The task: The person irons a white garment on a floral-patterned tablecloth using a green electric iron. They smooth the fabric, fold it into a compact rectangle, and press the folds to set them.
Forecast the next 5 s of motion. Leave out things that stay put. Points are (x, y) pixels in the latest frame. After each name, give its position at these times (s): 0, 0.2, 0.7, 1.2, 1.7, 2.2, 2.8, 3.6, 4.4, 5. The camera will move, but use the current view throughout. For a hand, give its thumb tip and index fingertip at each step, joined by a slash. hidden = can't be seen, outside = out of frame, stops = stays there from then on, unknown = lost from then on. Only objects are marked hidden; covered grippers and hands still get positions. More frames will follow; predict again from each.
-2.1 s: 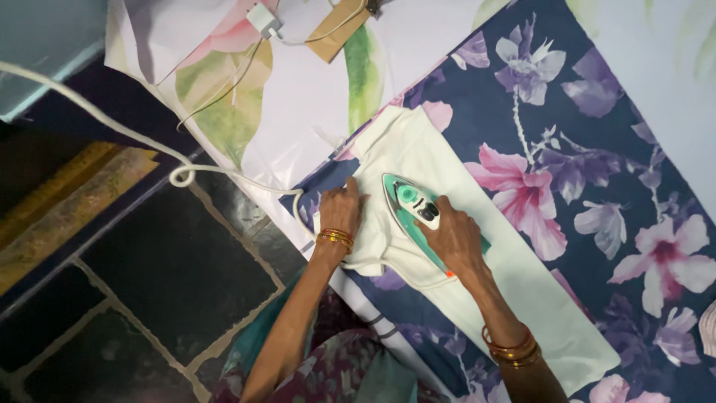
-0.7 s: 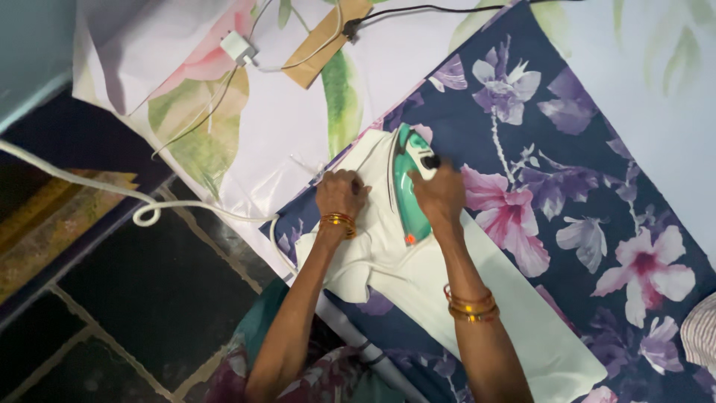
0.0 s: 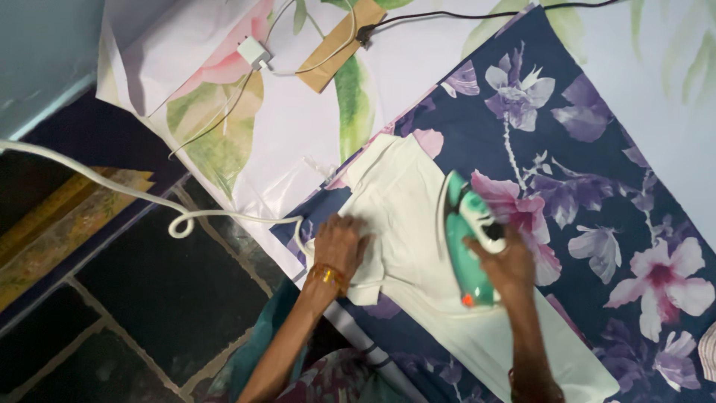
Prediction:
green and white electric iron: (470, 235) (490, 171) (503, 68) (499, 83) (483, 94) stops
white shirt: (453, 274) (454, 266) (466, 250) (479, 232) (505, 260) (536, 333) (532, 360) (511, 354) (518, 357) outside
left hand: (369, 238)/(363, 226) (367, 255)/(350, 236) (362, 255)/(347, 227) (350, 113)/(343, 109) (343, 150)/(348, 137) (346, 259)/(350, 250) (425, 299)/(430, 292) (397, 246)/(404, 241) (438, 231)/(442, 223) (446, 321)/(460, 292)
right hand: (465, 244)/(486, 234) (488, 191)/(507, 175) (479, 103)/(519, 70) (476, 121)/(500, 96) (354, 272)/(369, 235) (403, 339)/(408, 315) outside outside outside/(539, 401) outside

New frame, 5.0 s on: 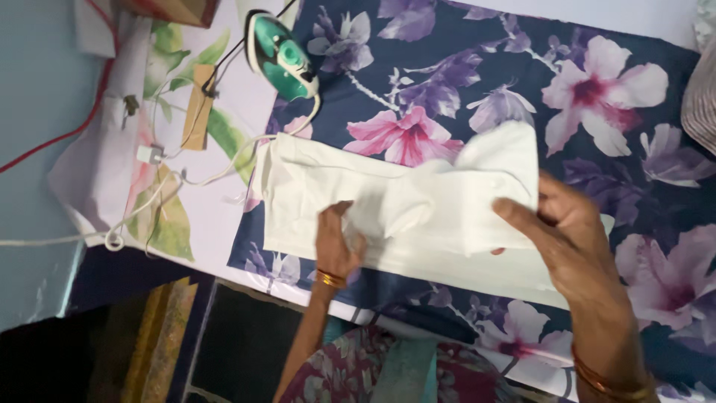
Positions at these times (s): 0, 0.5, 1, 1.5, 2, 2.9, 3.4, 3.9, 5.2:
white shirt: (431, 213) (402, 206) (419, 224) (423, 220) (419, 218) (407, 215) (345, 228) (318, 240) (354, 228)
left hand: (360, 232)/(348, 202) (349, 218)/(321, 196) (352, 244)/(355, 225) (347, 253)/(362, 230) (306, 187)/(293, 165) (292, 190)/(279, 174) (262, 257)/(244, 245) (252, 246)/(248, 245) (287, 248)/(289, 227)
right hand: (500, 207)/(494, 176) (549, 189)/(537, 173) (557, 242)/(561, 237) (570, 255)/(572, 247) (571, 245)/(581, 245) (574, 239)/(592, 230) (388, 241)/(382, 223) (335, 271)/(329, 239) (381, 218)/(376, 208)

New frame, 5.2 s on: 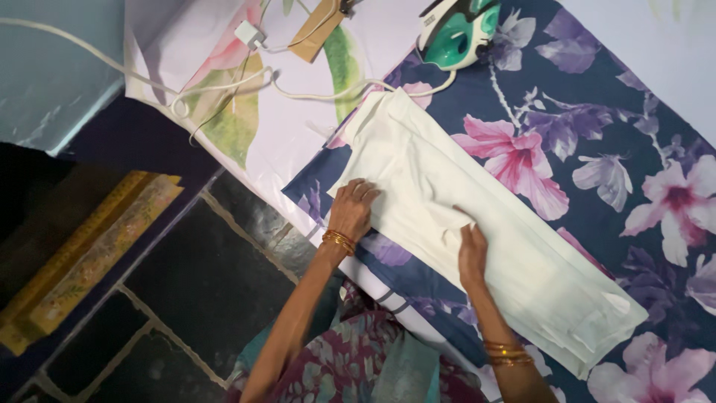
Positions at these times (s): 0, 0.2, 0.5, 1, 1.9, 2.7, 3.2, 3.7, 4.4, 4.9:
white shirt: (475, 229) (474, 231) (472, 231) (476, 235) (476, 238) (450, 237) (464, 256) (461, 259) (478, 249) (486, 244)
left hand: (363, 210)/(378, 191) (380, 207)/(389, 187) (395, 205)/(393, 181) (406, 202)/(399, 189) (379, 269)/(382, 263) (377, 163)/(371, 157) (405, 146)/(420, 134) (417, 137)/(415, 134) (436, 285)/(428, 257) (418, 286)/(432, 282)
right hand: (464, 226)/(459, 214) (468, 225)/(460, 215) (425, 259)/(429, 240) (413, 245)/(443, 223) (501, 205)/(501, 198) (528, 277)/(531, 265) (614, 315)/(619, 304) (626, 316)/(634, 313) (515, 322)/(511, 309) (451, 306)/(447, 284)

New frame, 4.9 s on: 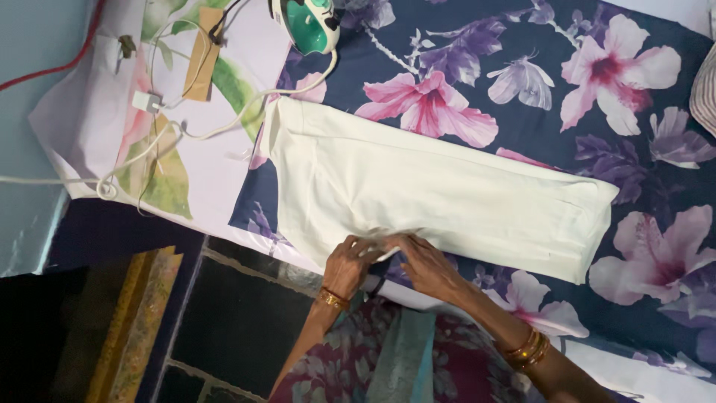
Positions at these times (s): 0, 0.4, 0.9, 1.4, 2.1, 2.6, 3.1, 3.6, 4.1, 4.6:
white shirt: (431, 194) (422, 197) (416, 208) (413, 214) (428, 221) (432, 217) (422, 230) (422, 230) (430, 232) (430, 230)
left hand: (369, 261)/(380, 252) (358, 287)/(366, 282) (335, 295)/(339, 285) (353, 291)/(336, 274) (328, 291)/(321, 286) (282, 248)/(272, 250) (278, 214)/(267, 200) (324, 148)/(323, 132) (328, 125)/(326, 120) (336, 147)/(347, 137)
right hand: (402, 266)/(388, 248) (460, 257)/(454, 250) (489, 330)/(495, 317) (501, 280)/(490, 255) (528, 316)/(531, 302) (538, 308)/(537, 300) (550, 292)/(547, 288) (553, 207)/(577, 201) (572, 203)/(584, 213) (566, 208)/(579, 205)

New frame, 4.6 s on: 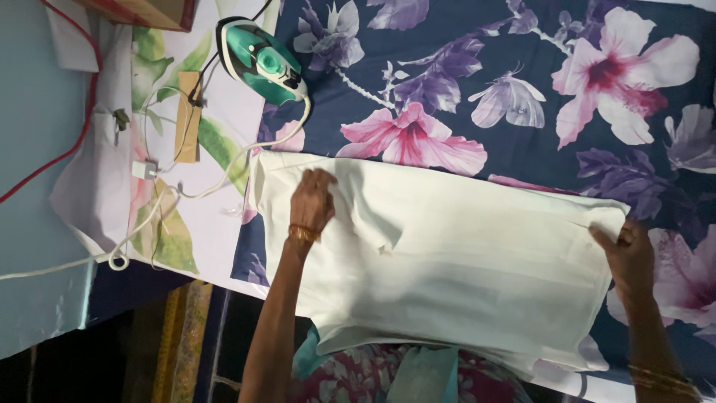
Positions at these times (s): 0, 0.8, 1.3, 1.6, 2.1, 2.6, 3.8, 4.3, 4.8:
white shirt: (442, 257) (433, 256) (431, 255) (433, 255) (430, 253) (419, 257) (432, 235) (429, 240) (431, 230)
left hand: (324, 194)/(334, 184) (384, 248)/(369, 215) (365, 243)/(374, 220) (351, 259)/(349, 218) (357, 244)/(364, 218) (356, 226)/(348, 196) (293, 313)/(299, 309) (301, 334)/(305, 331) (304, 202)/(278, 181)
right hand: (594, 232)/(611, 226) (586, 240)/(605, 230) (596, 235)/(619, 223) (616, 229)/(639, 216) (595, 231)/(618, 218) (560, 219)/(590, 201) (510, 372)/(505, 344) (552, 351)/(541, 331) (590, 261)/(602, 249)

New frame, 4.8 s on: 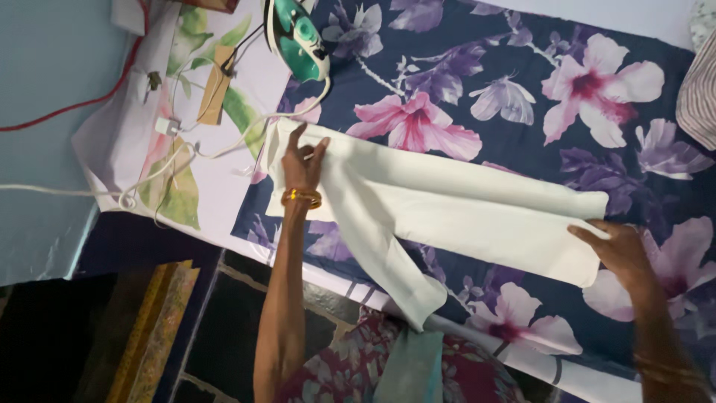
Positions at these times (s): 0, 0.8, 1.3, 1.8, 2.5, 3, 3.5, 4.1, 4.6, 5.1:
white shirt: (431, 207) (437, 195) (433, 194) (433, 194) (428, 189) (437, 192) (436, 185) (437, 192) (434, 198) (434, 199)
left hand: (326, 144)/(306, 127) (310, 184)/(303, 177) (308, 166)/(299, 161) (283, 177)/(278, 178) (287, 176)/(280, 181) (289, 191)/(278, 183) (275, 181)/(269, 174) (319, 163)/(313, 152) (329, 167)/(327, 163) (295, 144)/(289, 130)
right hand: (572, 233)/(584, 228) (576, 234)/(578, 237) (576, 239)/(581, 243) (579, 240)/(581, 249) (573, 236)/(583, 248) (582, 244)/(589, 248) (584, 239)/(591, 242) (564, 234)/(574, 241) (559, 234)/(573, 235) (562, 234)/(573, 234)

